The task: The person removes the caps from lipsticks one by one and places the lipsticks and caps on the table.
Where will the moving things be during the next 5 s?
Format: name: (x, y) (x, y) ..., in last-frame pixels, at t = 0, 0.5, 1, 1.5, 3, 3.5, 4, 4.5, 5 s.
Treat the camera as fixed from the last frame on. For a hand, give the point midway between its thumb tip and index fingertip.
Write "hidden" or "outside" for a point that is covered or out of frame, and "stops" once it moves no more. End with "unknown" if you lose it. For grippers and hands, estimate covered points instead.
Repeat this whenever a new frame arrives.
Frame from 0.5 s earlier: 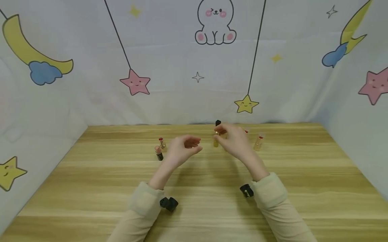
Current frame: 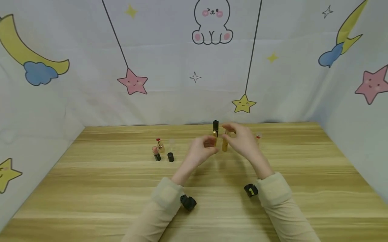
left hand: (215, 143) (221, 146) (224, 145) (225, 146) (224, 147) (224, 146) (223, 147) (223, 147) (219, 149)
right hand: (218, 130) (221, 133) (222, 136) (224, 139) (223, 139) (222, 138) stops

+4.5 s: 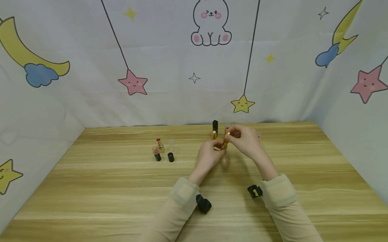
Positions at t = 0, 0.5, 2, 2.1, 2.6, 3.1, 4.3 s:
gold lipstick tube: (224, 146) (221, 145) (192, 157) (189, 158) (172, 161) (159, 162) (151, 162)
gold bullet-shaped lipstick cap: (227, 137) (228, 137) (203, 155) (200, 157) (185, 162) (171, 163) (166, 165)
left hand: (222, 146) (218, 148) (191, 160) (188, 161) (172, 163) (159, 164) (153, 164)
right hand: (222, 134) (223, 135) (198, 156) (195, 157) (180, 161) (166, 162) (162, 166)

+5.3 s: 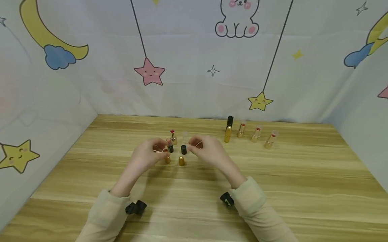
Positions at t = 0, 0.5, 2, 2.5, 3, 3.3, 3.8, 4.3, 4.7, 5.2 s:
left hand: (166, 148) (186, 138) (220, 127) (221, 130) (223, 133) (224, 134) stops
right hand: (185, 146) (197, 135) (229, 122) (227, 124) (226, 125) stops

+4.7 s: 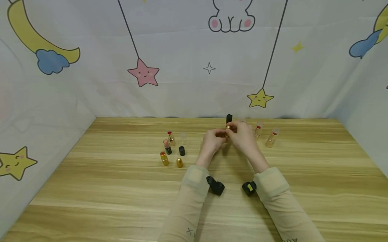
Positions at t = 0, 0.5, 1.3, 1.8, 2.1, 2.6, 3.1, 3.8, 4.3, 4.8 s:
gold lipstick tube: (227, 137) (227, 137) (228, 136) (230, 136) (232, 136) (234, 137) (225, 139) (207, 145) (192, 155) (180, 165)
gold bullet-shaped lipstick cap: (228, 130) (229, 129) (230, 129) (233, 128) (235, 128) (238, 128) (234, 129) (224, 140) (209, 151) (195, 161)
left hand: (224, 135) (225, 135) (226, 137) (228, 136) (229, 136) (230, 138) (223, 141) (206, 148) (192, 158) (179, 167)
right hand: (222, 127) (223, 127) (225, 126) (227, 124) (229, 124) (233, 123) (229, 124) (217, 137) (203, 150) (188, 160)

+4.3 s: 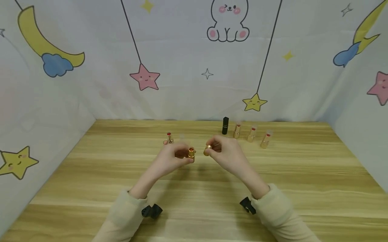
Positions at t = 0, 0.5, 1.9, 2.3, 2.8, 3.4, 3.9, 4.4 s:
gold lipstick tube: (192, 154) (179, 163) (160, 171) stops
gold bullet-shaped lipstick cap: (207, 150) (194, 160) (175, 173) stops
left hand: (191, 157) (179, 166) (160, 172) (159, 173) (159, 174) (160, 173) (160, 171) (161, 167)
right hand: (202, 149) (188, 159) (171, 173) (169, 174) (170, 175) (170, 174) (168, 173) (172, 164)

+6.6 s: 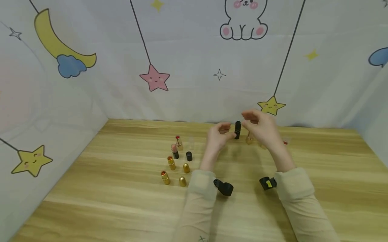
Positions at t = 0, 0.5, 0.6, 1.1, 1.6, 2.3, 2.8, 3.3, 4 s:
black lipstick with gold band: (238, 130) (237, 130) (238, 130) (238, 129) (237, 129) (236, 130) (235, 132) (234, 133) (232, 137)
left hand: (230, 129) (233, 130) (234, 130) (234, 132) (234, 132) (233, 133) (232, 135) (231, 136) (229, 139)
right hand: (238, 118) (235, 118) (235, 118) (233, 121) (232, 122) (230, 123) (229, 125) (228, 126) (226, 128)

